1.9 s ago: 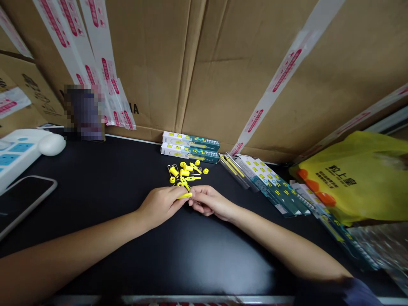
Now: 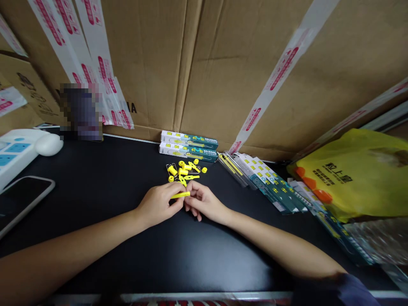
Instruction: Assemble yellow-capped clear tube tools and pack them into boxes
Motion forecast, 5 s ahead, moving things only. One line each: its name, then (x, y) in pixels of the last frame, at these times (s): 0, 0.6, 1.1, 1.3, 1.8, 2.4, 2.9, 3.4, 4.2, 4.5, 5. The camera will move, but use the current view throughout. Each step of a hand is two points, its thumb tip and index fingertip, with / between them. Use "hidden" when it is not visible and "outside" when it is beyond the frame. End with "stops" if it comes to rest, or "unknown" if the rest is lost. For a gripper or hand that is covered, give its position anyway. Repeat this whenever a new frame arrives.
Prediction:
left hand: (182, 196)/(185, 198) (181, 199)/(181, 203) (181, 200)/(181, 203) (181, 200)/(181, 203) (181, 196)/(180, 202) (185, 194)/(182, 200) (182, 192)/(185, 189) (181, 191)/(185, 189) (185, 192)/(179, 204) stops
right hand: (182, 201)/(188, 197) (181, 202)/(188, 199) (181, 203)/(188, 200) (181, 202)/(188, 199) (183, 197)/(189, 196) (184, 195)/(188, 195) (187, 189)/(191, 191) (192, 183)/(198, 187) (188, 191)/(194, 192) stops

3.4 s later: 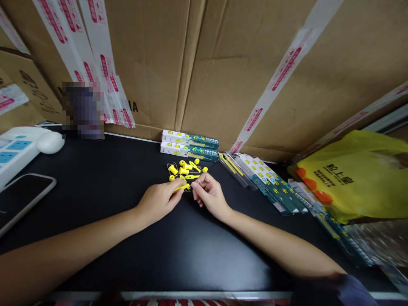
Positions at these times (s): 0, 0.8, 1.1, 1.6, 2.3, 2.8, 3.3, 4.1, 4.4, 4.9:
yellow plastic tool with metal wire clips: (182, 188) (185, 191) (186, 193) (185, 194) (184, 198) stops
left hand: (182, 190)/(185, 188) (186, 191)/(180, 203) (186, 194)/(181, 202) (190, 194)/(183, 202) (186, 197)/(183, 205) (184, 197)/(183, 207) (188, 200)/(187, 204) (186, 196)/(183, 204) (186, 198)/(184, 206) (187, 199)/(183, 209)
right hand: (193, 183)/(198, 187) (188, 190)/(195, 191) (188, 190)/(195, 193) (187, 189)/(194, 192) (186, 196)/(193, 195) (186, 196)/(194, 196) (188, 192)/(198, 193) (187, 190)/(198, 193) (186, 193)/(196, 195) (186, 194)/(195, 195)

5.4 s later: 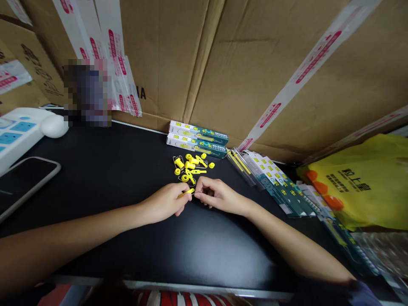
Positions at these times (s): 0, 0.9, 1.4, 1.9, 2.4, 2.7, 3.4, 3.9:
left hand: (190, 194)/(185, 204) (184, 195)/(187, 193) (184, 197)/(186, 195) (187, 194)/(187, 198) (187, 196)/(186, 201) (189, 198)/(189, 201) (189, 194)/(189, 196) (189, 193)/(188, 196)

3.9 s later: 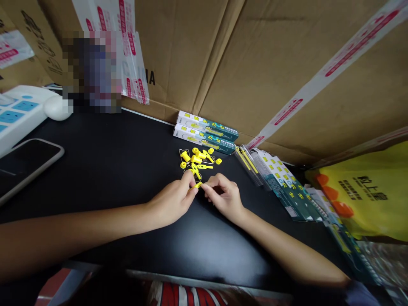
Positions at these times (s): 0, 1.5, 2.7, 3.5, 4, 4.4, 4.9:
yellow plastic tool with metal wire clips: (197, 185) (190, 178) (190, 161) (206, 175) (202, 175) (198, 179) (188, 166)
left hand: (195, 188)/(194, 190) (192, 158)/(204, 171) (196, 162)/(200, 163) (203, 179)/(204, 186) (199, 178)/(200, 185) (193, 181)/(203, 176) (190, 167)/(196, 165)
right hand: (202, 187)/(209, 192) (213, 174)/(215, 176) (194, 194)/(199, 195) (225, 169)/(216, 169) (222, 165)/(221, 173) (207, 179)/(211, 184) (201, 178)/(198, 175)

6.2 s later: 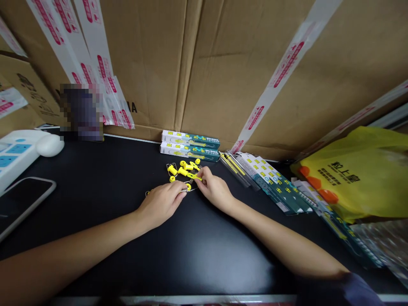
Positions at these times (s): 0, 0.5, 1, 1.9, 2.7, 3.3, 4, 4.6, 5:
yellow plastic tool with metal wire clips: (167, 191) (167, 192) (167, 192) (177, 189) (172, 201) (173, 199) (178, 186) stops
flat yellow plastic stem piece: (194, 177) (196, 171) (192, 186) (190, 209) (195, 196) (192, 192) (189, 186) (191, 187) (191, 192)
left hand: (183, 192)/(185, 193) (184, 193)/(184, 193) (183, 191)/(181, 194) (182, 190)/(184, 189) (189, 207)/(192, 206) (188, 203)/(192, 203) (181, 188)/(183, 187) stops
right hand: (197, 180)/(198, 178) (201, 176)/(200, 174) (194, 192)/(189, 187) (187, 200)/(188, 199) (196, 185)/(193, 186) (193, 190)/(194, 196) (194, 189)/(189, 186) (194, 190)/(189, 184) (192, 194)/(190, 187)

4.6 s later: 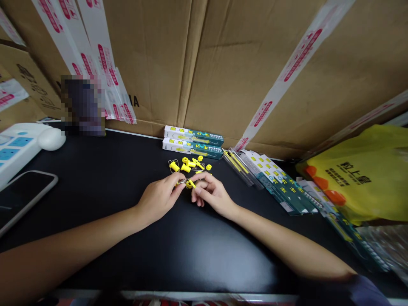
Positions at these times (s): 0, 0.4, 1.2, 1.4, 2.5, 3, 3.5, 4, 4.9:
yellow plastic tool with metal wire clips: (180, 182) (180, 183) (181, 187) (181, 187) (181, 189) (182, 191) (182, 193) (183, 194) (187, 196)
left hand: (183, 184)/(184, 183) (183, 186)/(184, 185) (183, 188)/(184, 189) (184, 189)/(184, 189) (183, 188)/(183, 191) (187, 192)/(184, 195) (187, 194)/(185, 196) (187, 196)/(186, 198) (189, 198)/(185, 201)
right hand: (196, 187)/(191, 181) (194, 191)/(192, 184) (190, 197)/(191, 191) (190, 198)/(191, 190) (190, 191)/(193, 190) (194, 191)/(194, 186) (196, 190)/(196, 184) (196, 187)/(198, 186) (195, 186)/(198, 185)

